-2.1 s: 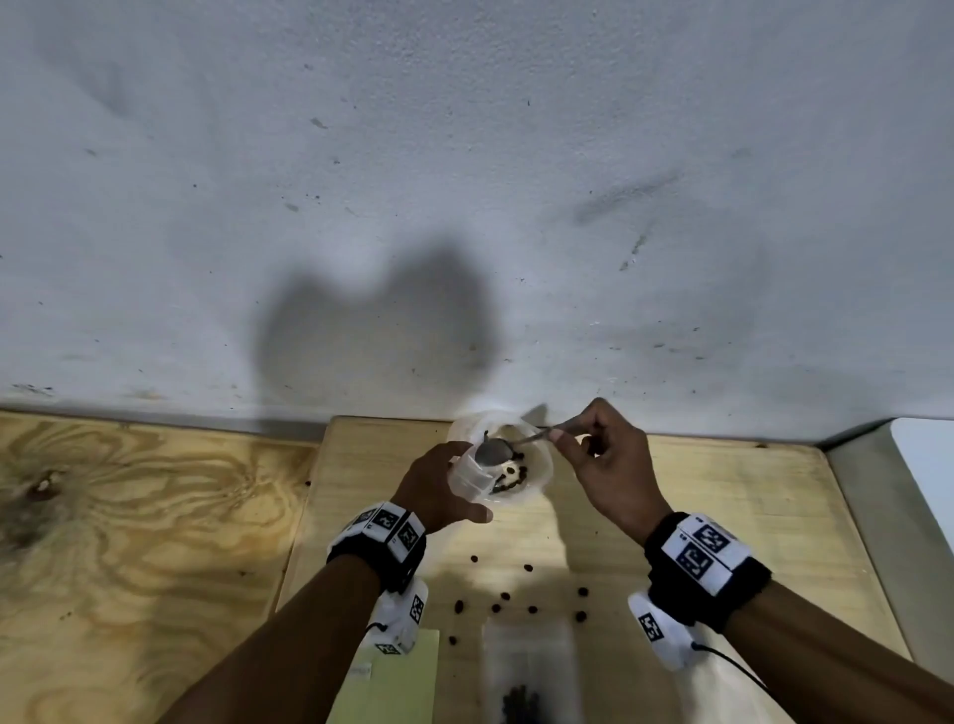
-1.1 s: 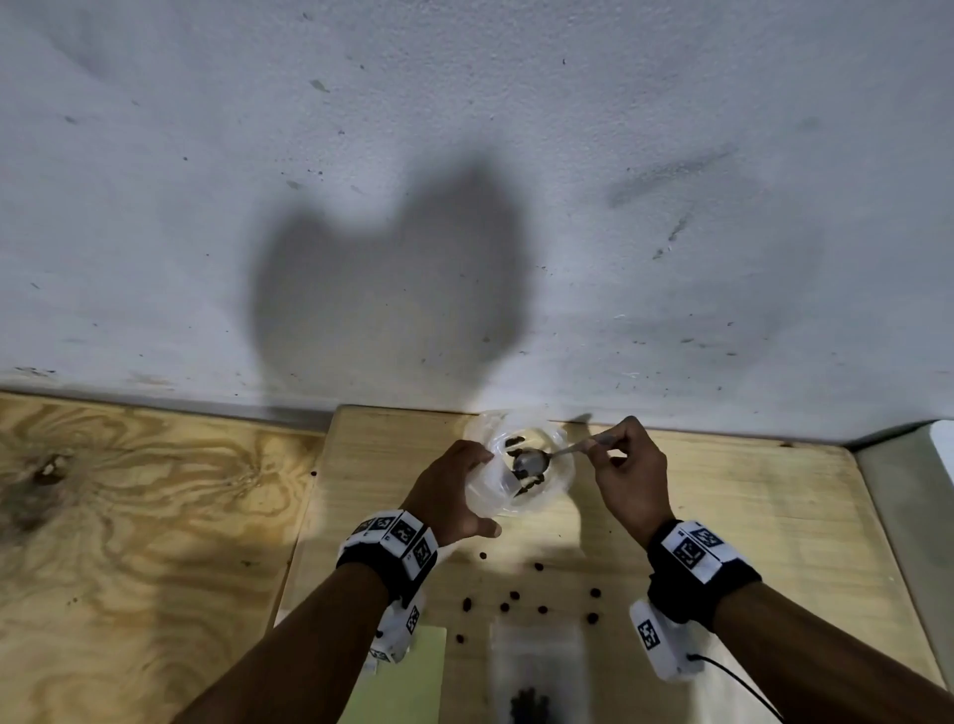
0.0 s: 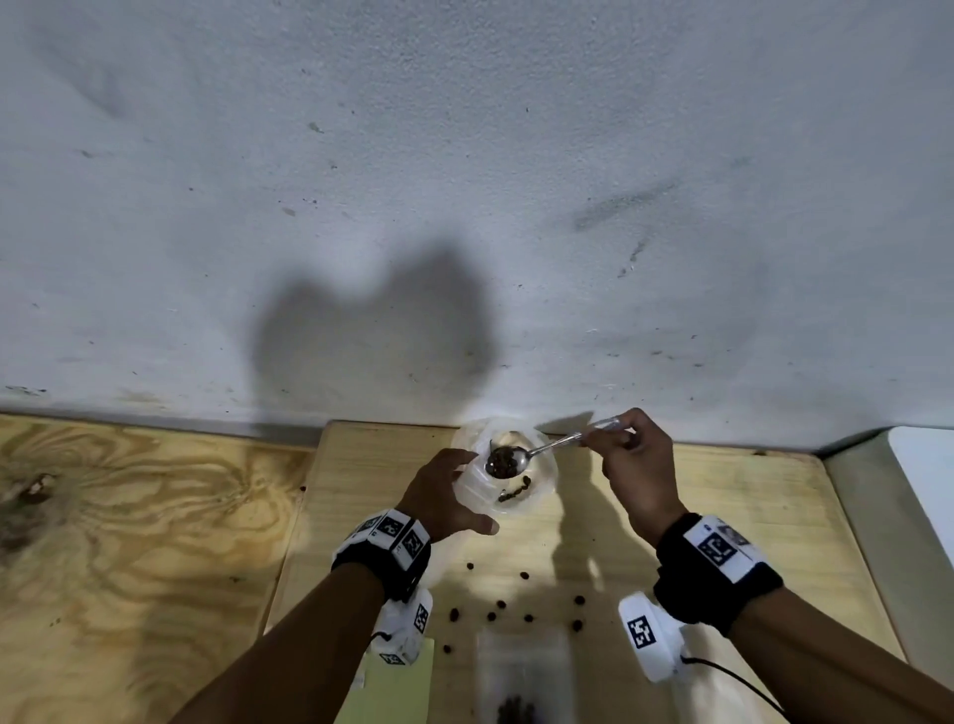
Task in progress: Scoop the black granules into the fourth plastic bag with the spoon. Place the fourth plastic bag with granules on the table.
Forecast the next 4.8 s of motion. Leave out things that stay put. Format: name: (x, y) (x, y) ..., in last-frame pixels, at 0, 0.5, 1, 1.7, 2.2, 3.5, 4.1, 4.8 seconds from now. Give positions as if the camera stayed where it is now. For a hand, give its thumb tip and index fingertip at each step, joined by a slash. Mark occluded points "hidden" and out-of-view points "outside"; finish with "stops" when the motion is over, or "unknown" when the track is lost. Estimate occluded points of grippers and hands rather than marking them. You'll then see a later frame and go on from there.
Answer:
metal spoon: (549, 445) (576, 449) (554, 462) (565, 454) (531, 438) hidden hidden (546, 472)
clear zip bag with black granules: (475, 485) (470, 478) (470, 482) (472, 482) (475, 482) (523, 537) (518, 593) outside
left hand: (496, 528)/(474, 456) (495, 519)/(470, 458) (489, 517)/(469, 455) (490, 522)/(468, 450) (494, 524)/(468, 453) (500, 466)/(487, 472) (482, 531)/(479, 546) outside
right hand: (589, 433)/(614, 438) (595, 445)/(612, 454) (578, 460)/(598, 473) (611, 452)/(634, 456) (552, 432)/(580, 440) (540, 485)/(576, 467) (559, 545)/(584, 571) outside

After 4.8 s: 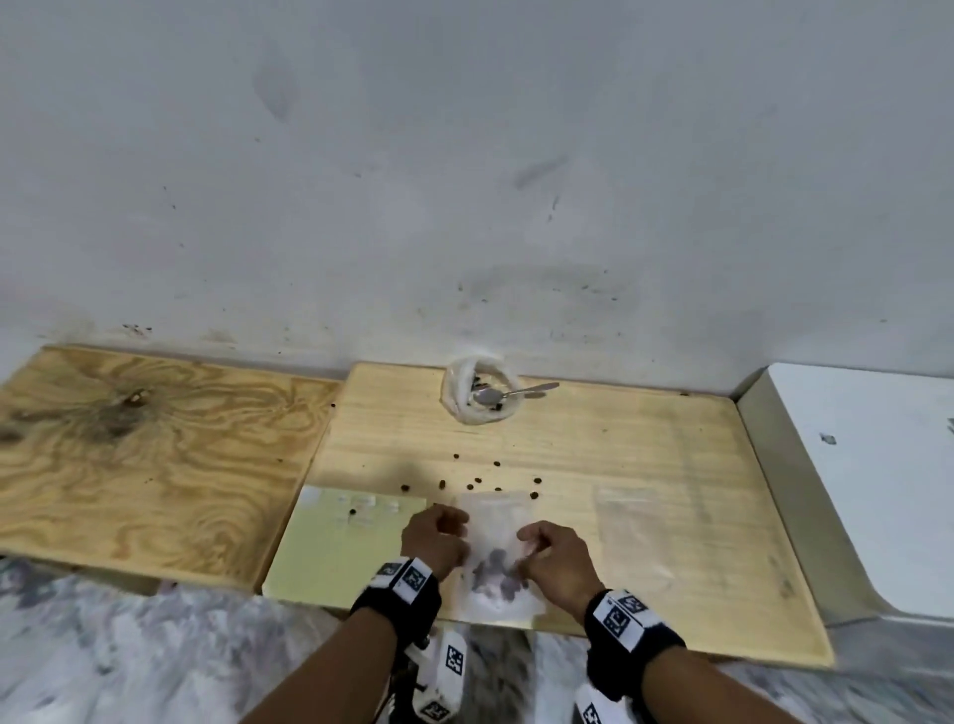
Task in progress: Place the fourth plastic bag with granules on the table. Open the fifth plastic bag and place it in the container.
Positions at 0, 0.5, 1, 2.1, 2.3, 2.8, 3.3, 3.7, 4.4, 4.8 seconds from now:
clear zip bag: (632, 534) (632, 534) (634, 530) (616, 485) (574, 449) (471, 365) (453, 353) (474, 361) stops
left hand: (464, 556)/(468, 527) (465, 529)/(458, 501) (616, 520)/(604, 515) (588, 467)/(613, 460) (557, 422)/(577, 422) (484, 358)/(469, 374) (450, 344)/(445, 352) (482, 347)/(460, 354) (482, 400)/(487, 314) (482, 391)/(473, 325)
right hand: (517, 574)/(519, 544) (525, 560)/(531, 527) (654, 542)/(674, 532) (651, 468)/(645, 449) (619, 458)/(606, 450) (486, 388)/(483, 385) (459, 353)/(480, 357) (501, 345)/(509, 340) (496, 366)/(490, 363) (473, 366)/(476, 363)

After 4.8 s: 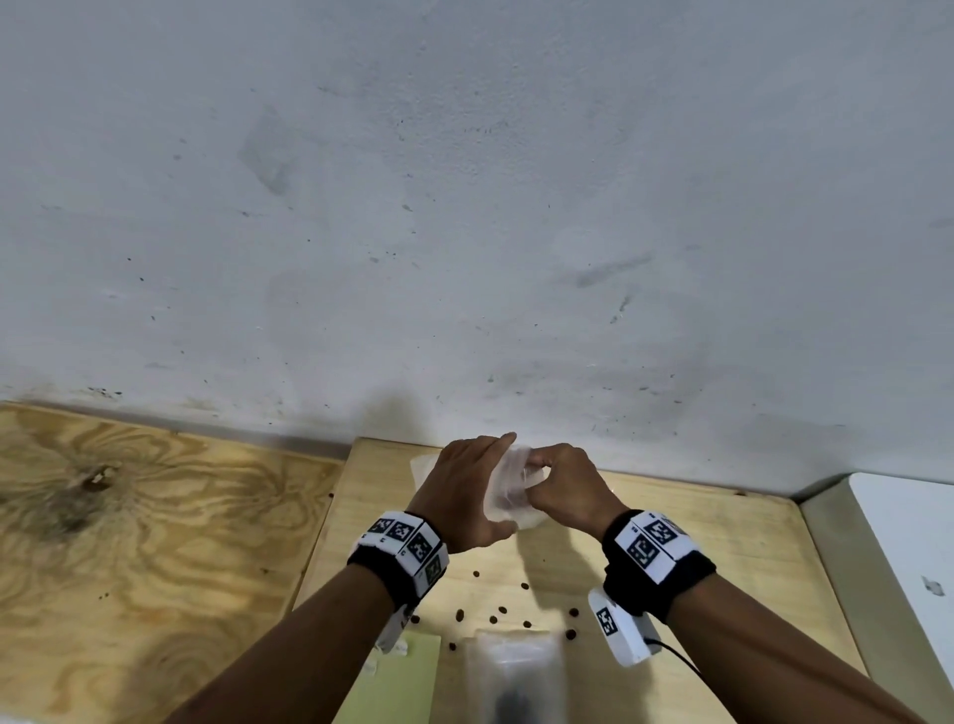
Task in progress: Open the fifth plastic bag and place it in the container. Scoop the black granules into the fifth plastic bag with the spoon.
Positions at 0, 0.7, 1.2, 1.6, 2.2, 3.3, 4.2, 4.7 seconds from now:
metal spoon: hidden (549, 487) (553, 475) (574, 466) (553, 490) (539, 493) (537, 478) (539, 483)
clear zip bag: (504, 487) (469, 490) (496, 489) (481, 489) (493, 498) (470, 482) (473, 469) (466, 471)
left hand: (520, 529)/(509, 435) (485, 523)/(470, 475) (512, 519)/(492, 467) (499, 510)/(479, 476) (507, 534)/(499, 478) (489, 498)/(478, 480) (488, 485)/(483, 463) (485, 483)/(472, 479)
right hand: (509, 494)/(512, 486) (578, 477)/(597, 464) (572, 478)/(585, 482) (582, 470)/(595, 474) (560, 502)/(555, 491) (552, 505)/(546, 504) (548, 491)/(551, 493) (549, 491)/(564, 492)

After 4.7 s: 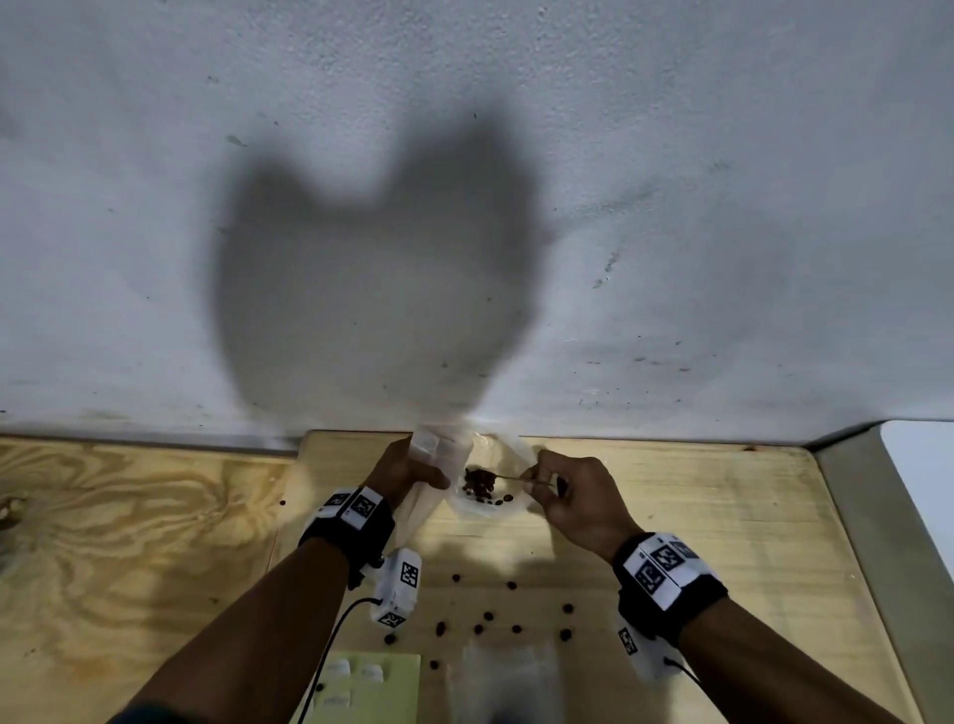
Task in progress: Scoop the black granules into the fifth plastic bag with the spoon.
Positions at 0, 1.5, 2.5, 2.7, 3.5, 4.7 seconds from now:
metal spoon: (516, 479) (545, 490) (530, 493) (551, 474) (553, 458) (514, 492)
clear zip bag: (429, 469) (443, 493) (444, 477) (446, 475) (437, 470) (433, 464)
left hand: (450, 485)/(440, 472) (445, 539)/(442, 475) (458, 513)/(446, 454) (458, 516)/(444, 446) (451, 509)/(440, 453) (443, 499)/(446, 453)
right hand: (528, 485)/(546, 486) (570, 493)/(590, 506) (567, 500)/(595, 507) (594, 476)/(617, 483) (582, 463)/(607, 476) (533, 507)/(560, 514)

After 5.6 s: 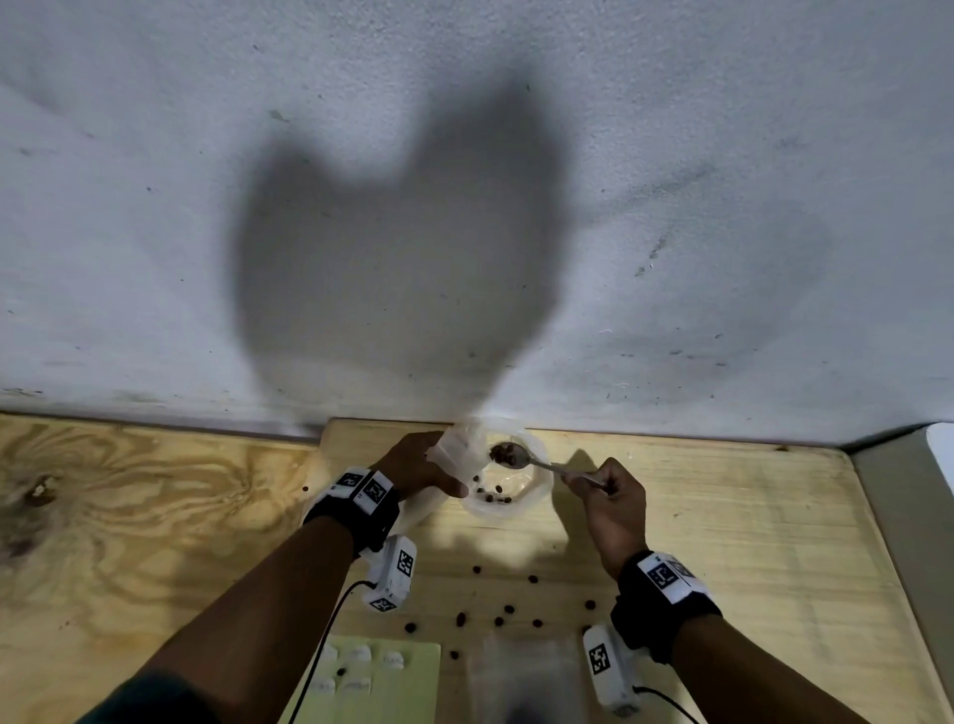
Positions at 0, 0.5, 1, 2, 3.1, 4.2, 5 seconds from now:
metal spoon: (547, 466) (541, 473) (550, 476) (540, 497) (565, 444) (534, 479) (527, 502)
left hand: (471, 493)/(458, 455) (474, 491)/(457, 451) (469, 490)/(458, 442) (483, 493)/(474, 445) (463, 504)/(459, 448) (452, 490)/(450, 430) (450, 487)/(458, 433)
right hand: (569, 479)/(594, 494) (559, 479)/(583, 491) (582, 483)/(610, 493) (560, 504)/(589, 512) (593, 455)/(622, 471) (558, 493)/(555, 496) (557, 519)/(548, 520)

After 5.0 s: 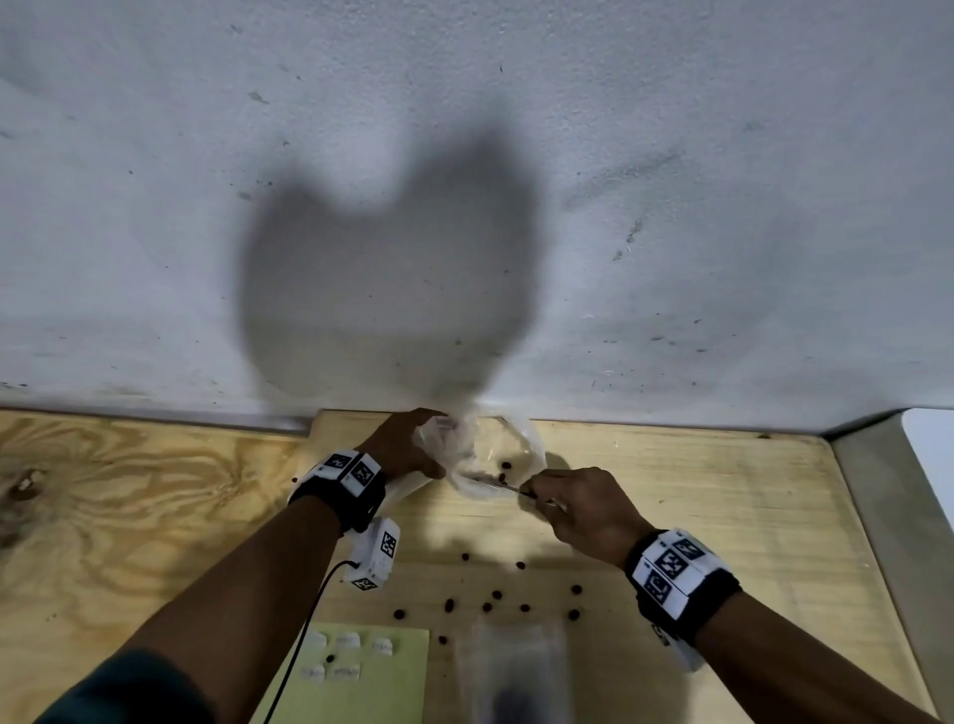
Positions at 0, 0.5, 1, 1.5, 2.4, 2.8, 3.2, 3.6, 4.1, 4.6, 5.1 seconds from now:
metal spoon: (514, 488) (528, 486) (528, 481) (525, 474) (519, 485) (555, 455) (556, 478) (559, 482) (541, 500) (550, 475) (551, 476)
clear zip bag: (441, 442) (440, 444) (438, 444) (441, 446) (447, 454) (454, 465) (454, 480) (456, 477) (460, 470) (455, 461) (459, 470)
left hand: (440, 476)/(447, 423) (440, 477)/(450, 423) (439, 476)/(448, 423) (439, 479)/(449, 429) (448, 485)/(453, 434) (444, 498)/(458, 443) (442, 512)/(460, 459) (445, 510)/(462, 455) (451, 506)/(462, 451) (456, 500)/(459, 441) (459, 511)/(465, 447)
right hand: (544, 504)/(534, 505) (547, 497)/(558, 500) (549, 490)/(562, 493) (548, 488)/(556, 487) (533, 493)/(545, 499) (578, 469)/(602, 478) (582, 487)/(613, 496) (583, 485)/(609, 493) (566, 506)/(596, 511) (590, 487)/(627, 486) (576, 475)/(602, 474)

